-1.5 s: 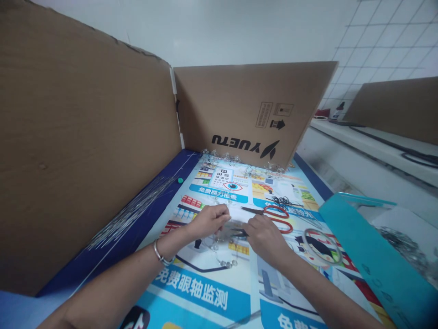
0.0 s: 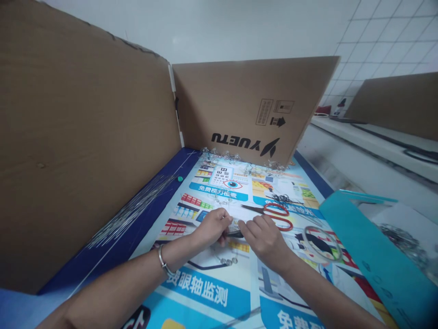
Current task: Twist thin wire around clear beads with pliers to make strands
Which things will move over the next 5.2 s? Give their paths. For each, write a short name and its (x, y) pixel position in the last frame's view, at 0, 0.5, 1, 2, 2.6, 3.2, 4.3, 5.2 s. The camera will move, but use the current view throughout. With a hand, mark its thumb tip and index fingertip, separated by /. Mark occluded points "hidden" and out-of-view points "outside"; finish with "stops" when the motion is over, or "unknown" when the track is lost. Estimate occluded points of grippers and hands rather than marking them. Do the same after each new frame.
yellow-handled pliers: (240, 234) (240, 235) (241, 234) (247, 250) (255, 223) (251, 233) (250, 238) (251, 238)
wire strand with clear beads: (226, 249) (226, 249) (224, 249) (224, 258) (221, 248) (225, 248) (229, 254) (229, 254)
left hand: (235, 216)/(230, 224) (235, 216)/(230, 224) (231, 214)/(228, 222) (240, 243)/(239, 245) (231, 218)/(232, 223) (229, 226)/(228, 229) (225, 239)/(227, 238) (226, 239)/(230, 237)
right hand: (246, 229)/(239, 224) (246, 228)/(239, 225) (248, 229)/(243, 232) (239, 262)/(253, 263) (245, 228)/(248, 235) (239, 231)/(250, 239) (240, 236)/(246, 244) (241, 236)/(247, 244)

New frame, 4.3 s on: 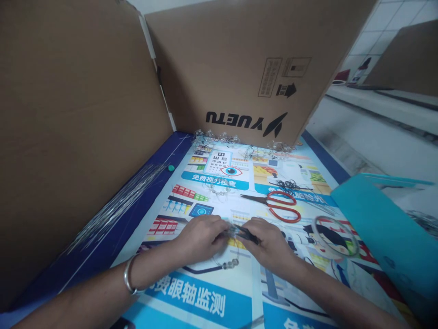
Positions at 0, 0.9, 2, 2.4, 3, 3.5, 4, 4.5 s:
yellow-handled pliers: (250, 237) (252, 238) (259, 216) (259, 226) (262, 234) (249, 241) stops
wire strand with clear beads: (226, 254) (225, 256) (224, 250) (222, 248) (217, 245) (219, 249) (224, 258) (224, 258)
left hand: (222, 237)/(225, 235) (222, 238)/(227, 236) (226, 227)/(227, 231) (221, 222)/(222, 228) (214, 213)/(216, 221) (219, 221)/(222, 227) (225, 232)/(229, 236) (226, 234)/(231, 239)
right hand: (239, 235)/(246, 244) (240, 236)/(247, 245) (247, 219)/(241, 217) (246, 229)/(244, 224) (249, 237)/(246, 230) (243, 247)/(255, 245) stops

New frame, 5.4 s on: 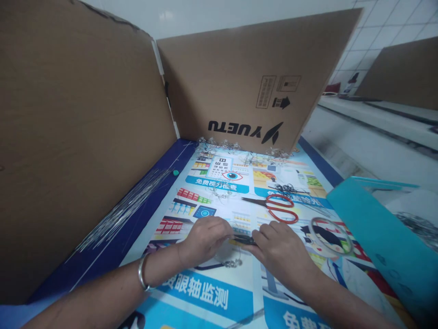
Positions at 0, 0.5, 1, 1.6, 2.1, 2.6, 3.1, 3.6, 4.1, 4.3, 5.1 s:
yellow-handled pliers: (250, 240) (249, 243) (250, 244) (250, 245) (250, 245) (254, 242) (252, 246) (256, 244) (251, 248) (250, 251) (249, 253)
wire strand with clear beads: (229, 255) (228, 258) (229, 258) (229, 260) (230, 261) (230, 260) (230, 260) (223, 255) (217, 250) stops
left hand: (228, 234)/(234, 238) (227, 239)/(235, 245) (228, 241)/(235, 248) (228, 239)/(235, 247) (229, 240)/(235, 248) (228, 237)/(235, 245) (231, 239)/(237, 245) (223, 225)/(226, 229) (215, 217)/(215, 222) (215, 217)/(215, 221) (215, 222)/(218, 224)
right hand: (247, 244)/(258, 244) (247, 250)/(258, 249) (248, 251)/(258, 251) (247, 251)/(259, 251) (248, 252)/(259, 252) (252, 246)/(263, 247) (249, 251)/(258, 251) (255, 249)/(264, 250) (250, 253)/(258, 251) (248, 258)/(256, 254) (245, 256)/(262, 263)

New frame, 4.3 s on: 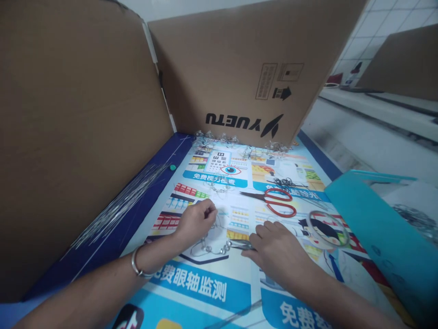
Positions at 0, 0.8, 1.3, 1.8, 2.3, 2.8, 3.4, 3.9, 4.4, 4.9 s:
yellow-handled pliers: (248, 245) (247, 247) (244, 240) (242, 242) (242, 242) (242, 241) (245, 248) (244, 247) (242, 241) (247, 228)
wire strand with clear beads: (215, 245) (216, 247) (217, 253) (216, 258) (219, 261) (214, 259) (212, 259) (211, 256) (209, 245) (210, 242)
left hand: (213, 212)/(213, 216) (213, 217)/(216, 218) (214, 219)/(217, 221) (212, 221)/(213, 229) (222, 229)/(224, 234) (221, 227)/(224, 235) (220, 236)/(223, 241) (216, 238)/(219, 241) (216, 225)/(220, 229) (215, 215)/(215, 222)
right hand: (246, 252)/(254, 248) (243, 250)/(260, 257) (240, 243)/(256, 247) (240, 248)/(253, 250) (239, 248)/(253, 249) (241, 247)/(253, 246) (243, 254)/(256, 255) (241, 252)/(255, 254) (239, 247)/(250, 249) (242, 214)/(238, 234)

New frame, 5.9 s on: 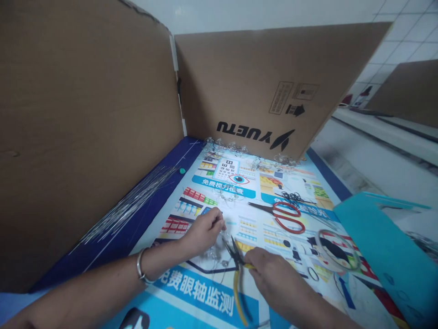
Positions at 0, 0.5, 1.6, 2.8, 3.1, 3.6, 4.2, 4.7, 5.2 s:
yellow-handled pliers: (242, 269) (262, 234) (252, 238) (258, 255) (257, 255) (256, 257) (261, 255) (260, 258) (257, 257)
wire strand with clear beads: (218, 256) (219, 247) (222, 251) (222, 259) (223, 259) (224, 262) (226, 261) (226, 261) (220, 258)
left hand: (223, 222)/(224, 227) (221, 217)/(220, 223) (223, 220)/(224, 226) (227, 235)/(230, 238) (227, 236)/(231, 240) (226, 241)/(233, 247) (227, 241)/(236, 244) (227, 242)/(237, 246) (225, 229)/(225, 233)
right hand: (258, 269)/(249, 271) (259, 245)/(262, 230) (266, 259)/(253, 231) (255, 261)/(249, 250) (256, 261)/(250, 251) (257, 264)/(249, 252) (258, 260)/(251, 253) (259, 265)/(250, 253) (257, 264)/(252, 256)

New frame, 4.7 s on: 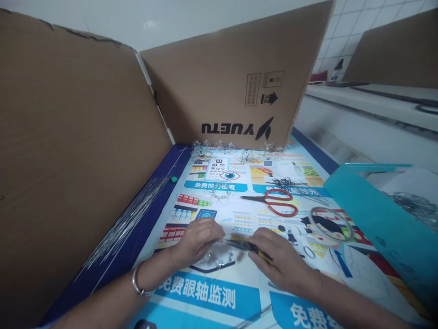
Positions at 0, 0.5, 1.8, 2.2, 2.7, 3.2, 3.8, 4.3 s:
yellow-handled pliers: (253, 248) (252, 247) (265, 271) (266, 244) (266, 228) (254, 232) (252, 230) (250, 225)
left hand: (218, 239)/(227, 241) (218, 227)/(219, 230) (219, 228)/(220, 231) (234, 251)/(230, 252) (224, 238)/(230, 235) (224, 231)/(229, 229) (224, 236)/(223, 240) (223, 229)/(226, 233)
right hand: (253, 255)/(244, 245) (252, 254)/(247, 247) (283, 261)/(273, 268) (287, 243)/(275, 245) (260, 231)/(260, 234) (249, 236)/(249, 240) (249, 234)/(250, 238) (249, 227)/(247, 230)

